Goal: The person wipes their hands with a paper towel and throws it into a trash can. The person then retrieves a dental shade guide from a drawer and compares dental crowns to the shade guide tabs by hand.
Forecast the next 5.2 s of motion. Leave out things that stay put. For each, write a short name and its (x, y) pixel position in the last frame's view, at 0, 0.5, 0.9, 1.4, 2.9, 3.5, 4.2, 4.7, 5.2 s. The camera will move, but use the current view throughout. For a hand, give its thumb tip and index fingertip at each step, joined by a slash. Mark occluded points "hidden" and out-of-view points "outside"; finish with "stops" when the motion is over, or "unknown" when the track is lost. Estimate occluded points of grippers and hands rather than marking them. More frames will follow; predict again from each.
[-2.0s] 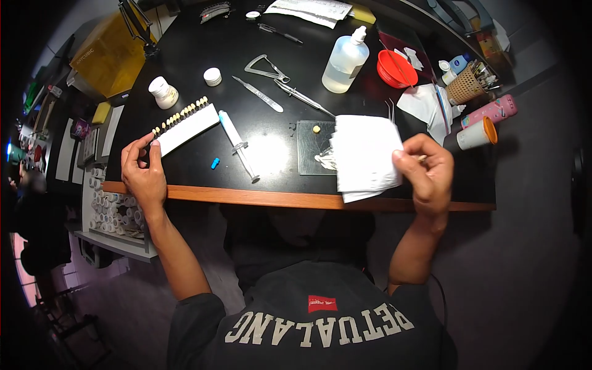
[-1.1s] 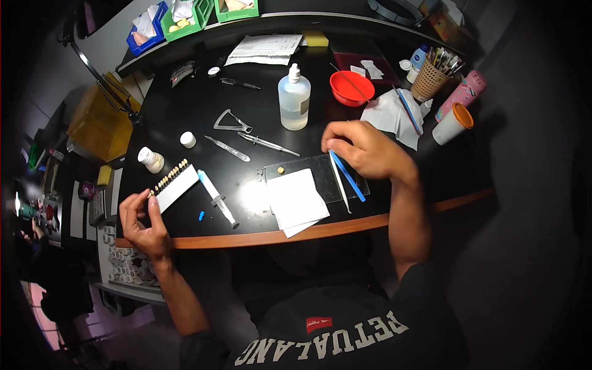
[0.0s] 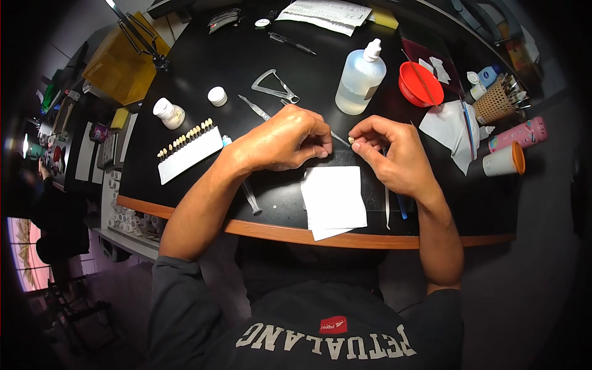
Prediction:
ivory dental crown: (323, 158) (323, 158) (314, 149) (328, 135) (336, 135) (339, 136) (335, 142) (332, 137) (331, 136)
ivory dental crown: (352, 140) (353, 141) (348, 145) (344, 141) (342, 139) (342, 142) (340, 148) (338, 152) hidden
left hand: (322, 155)/(324, 148) (305, 135)/(313, 126) (312, 156)/(314, 144) (327, 138)/(329, 132) (338, 140)/(339, 135) (337, 141)/(343, 135) (334, 153)/(340, 142) (331, 143)/(340, 136) (329, 138)/(339, 135)

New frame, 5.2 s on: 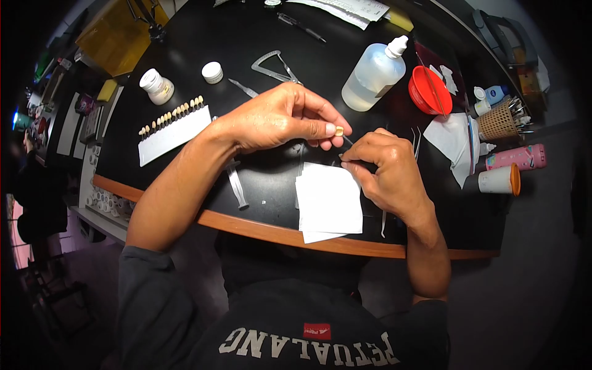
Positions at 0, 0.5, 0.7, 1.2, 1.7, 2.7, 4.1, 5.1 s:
left hand: (337, 134)/(347, 132) (336, 140)/(340, 131) (336, 142)/(342, 130) (340, 148)/(339, 130) (339, 151)/(340, 133) (341, 143)/(346, 128) (341, 146)/(333, 133) (344, 147)/(337, 129)
right hand: (352, 163)/(348, 159) (352, 164)/(352, 160) (351, 158)/(353, 152) (345, 147)/(346, 138) (344, 147)/(345, 137) (345, 143)/(348, 134) (351, 139)/(348, 131) (351, 140)/(349, 130)

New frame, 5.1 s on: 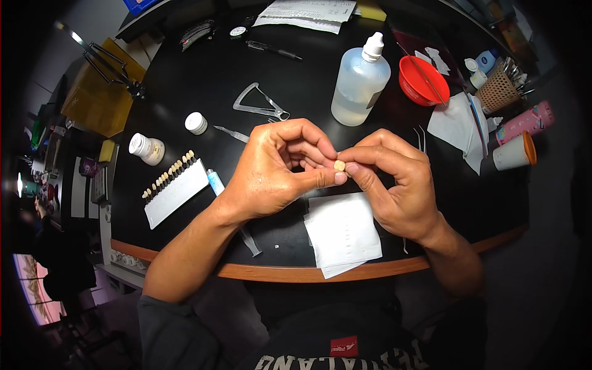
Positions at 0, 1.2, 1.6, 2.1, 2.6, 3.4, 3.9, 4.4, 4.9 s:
left hand: (342, 179)/(330, 161) (337, 167)/(339, 156) (339, 165)/(343, 157) (339, 161)/(342, 157) (337, 153)/(342, 159) (340, 163)/(343, 160) (337, 157)/(344, 159) (342, 169)/(345, 157) (343, 175)/(345, 156)
right hand: (348, 168)/(343, 159) (352, 170)/(355, 160) (354, 169)/(356, 159) (351, 170)/(354, 158) (347, 171)/(348, 158) (346, 172)/(347, 158) (347, 170)/(347, 155) (350, 167)/(353, 160) (351, 167)/(355, 162)

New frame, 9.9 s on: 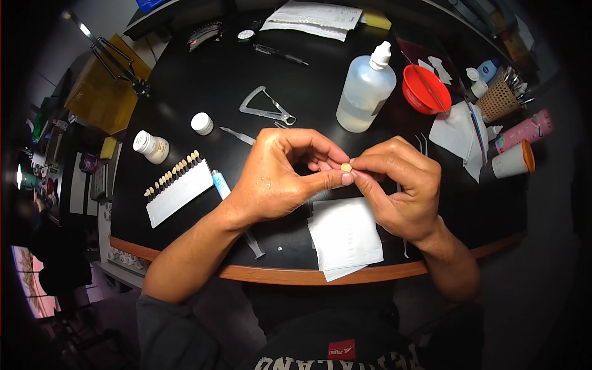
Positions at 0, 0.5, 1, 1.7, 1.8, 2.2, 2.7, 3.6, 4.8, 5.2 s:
dental shade guide: (179, 190) (179, 190) (179, 190) (179, 190) (179, 190) (179, 190) (179, 190) (179, 190) (179, 190) (179, 177)
ivory dental crown: (346, 167) (323, 160) (322, 153) (319, 150) (319, 151) (326, 155) hidden hidden hidden hidden
left hand: (349, 180)/(345, 162) (324, 166)/(324, 158) (323, 161)/(322, 153) (319, 153)/(320, 148) (319, 152)/(320, 149) (327, 161)/(325, 154) (335, 186)/(341, 150) (249, 43)/(229, 41) (261, 182)/(253, 172) (171, 198)/(156, 182)
right hand: (356, 174)/(356, 166) (354, 177)/(356, 170) (353, 179)/(353, 172) (352, 188)/(351, 182) (351, 188)/(351, 183) (344, 192)/(341, 184) (338, 193)/(334, 178) (357, 186)/(358, 189) (353, 184)/(349, 175) (347, 192)/(342, 184)

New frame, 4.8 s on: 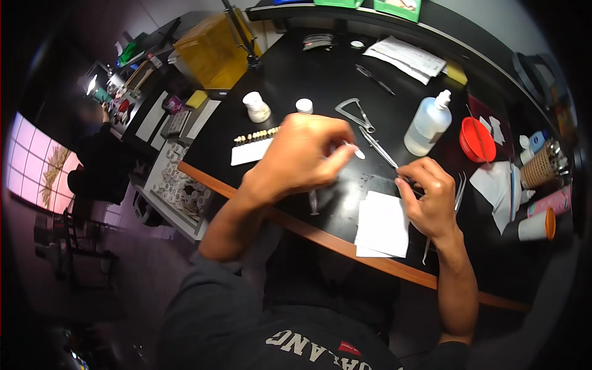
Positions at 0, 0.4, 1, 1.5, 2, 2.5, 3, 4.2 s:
dental shade guide: (252, 149) (270, 138) (275, 126) stops
left hand: (346, 151)/(343, 143) (260, 149)/(251, 133) (271, 177)/(271, 165) (272, 172)/(270, 171) (267, 178)/(261, 176) (268, 174)/(257, 174) (270, 174)/(259, 173) (272, 176)/(262, 175)
right hand: (403, 182)/(402, 174) (397, 186)/(395, 178) (403, 186)/(400, 177) (404, 184)/(400, 176) (388, 187)/(388, 178) stops

